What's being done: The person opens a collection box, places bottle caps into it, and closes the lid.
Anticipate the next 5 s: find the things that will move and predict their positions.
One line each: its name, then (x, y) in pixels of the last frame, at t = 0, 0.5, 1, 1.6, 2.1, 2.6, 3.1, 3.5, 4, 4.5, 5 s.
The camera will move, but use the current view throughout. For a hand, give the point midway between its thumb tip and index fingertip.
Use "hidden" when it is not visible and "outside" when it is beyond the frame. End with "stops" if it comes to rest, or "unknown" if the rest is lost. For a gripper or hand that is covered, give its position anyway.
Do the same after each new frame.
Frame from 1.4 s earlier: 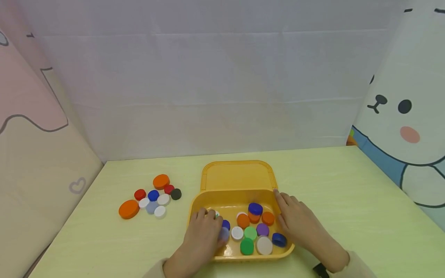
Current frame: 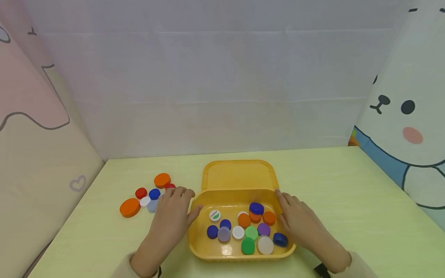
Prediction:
small white bottle cap: hidden hidden hidden (162, 210) (163, 210) (166, 208) (174, 199) (194, 195) (219, 210) (222, 212) (223, 213)
left hand: (196, 203) (174, 202) (163, 209) (156, 210) (161, 213) (164, 210) (173, 203) (192, 200) (217, 213) (220, 215) (220, 216)

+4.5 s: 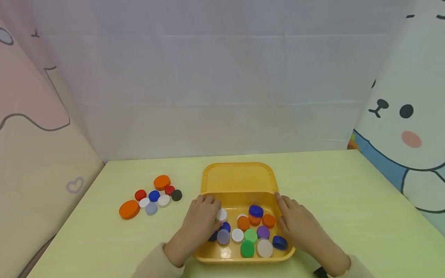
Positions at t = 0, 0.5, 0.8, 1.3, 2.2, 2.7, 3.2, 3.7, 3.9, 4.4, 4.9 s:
small white bottle cap: (221, 215) (222, 216) (223, 215) (234, 211) stops
pale blue bottle cap: (152, 208) (152, 208) (152, 208) (152, 208) (152, 208) (152, 208) (152, 208) (153, 208) (153, 208) (153, 207) (160, 203)
left hand: (220, 217) (219, 218) (219, 218) (218, 216) (171, 201) (150, 206) (149, 211) (149, 213) (150, 212) (149, 212) (158, 206)

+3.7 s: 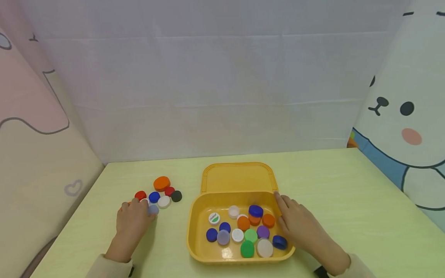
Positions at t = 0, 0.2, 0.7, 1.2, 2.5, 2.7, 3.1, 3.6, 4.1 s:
pale blue bottle cap: (153, 209) (153, 209) (153, 208) (159, 204) (210, 217) (210, 219) (209, 221) hidden hidden
left hand: (149, 214) (150, 213) (149, 213) (158, 207) (208, 222) (208, 223) (208, 225) (207, 222) (203, 214)

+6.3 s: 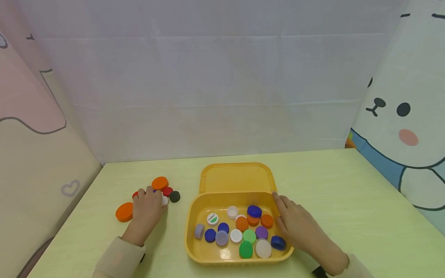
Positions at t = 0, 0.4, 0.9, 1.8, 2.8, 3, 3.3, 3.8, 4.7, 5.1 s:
wide white bottle cap: (163, 201) (164, 201) (165, 202) (182, 195) (219, 217) stops
left hand: (161, 204) (162, 206) (163, 207) (180, 200) (218, 219) (218, 220) (218, 220) (218, 218) (183, 194) (174, 196)

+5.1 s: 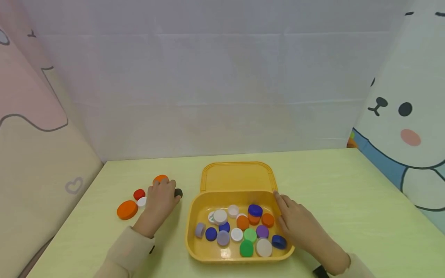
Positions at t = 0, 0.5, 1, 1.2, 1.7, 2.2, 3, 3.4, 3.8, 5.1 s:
black bottle cap: (177, 194) (178, 194) (178, 194) (178, 194) (182, 189) (198, 194) (212, 224) (211, 226) stops
left hand: (176, 195) (175, 196) (175, 196) (175, 195) (179, 192) (195, 196) (210, 226) (209, 230) (209, 229) (167, 197)

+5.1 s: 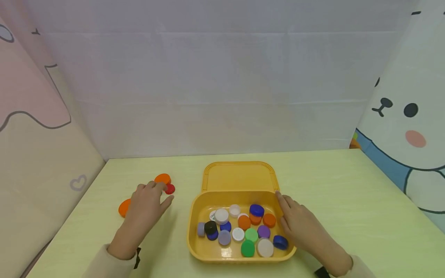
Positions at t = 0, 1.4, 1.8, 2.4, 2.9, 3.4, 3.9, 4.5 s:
large orange bottle cap: (127, 208) (130, 206) (131, 206) (133, 202) (156, 197) (194, 203) (212, 228) (213, 235)
left hand: (168, 196) (129, 210) (129, 210) (132, 205) (155, 200) (194, 206) (212, 230) (213, 238)

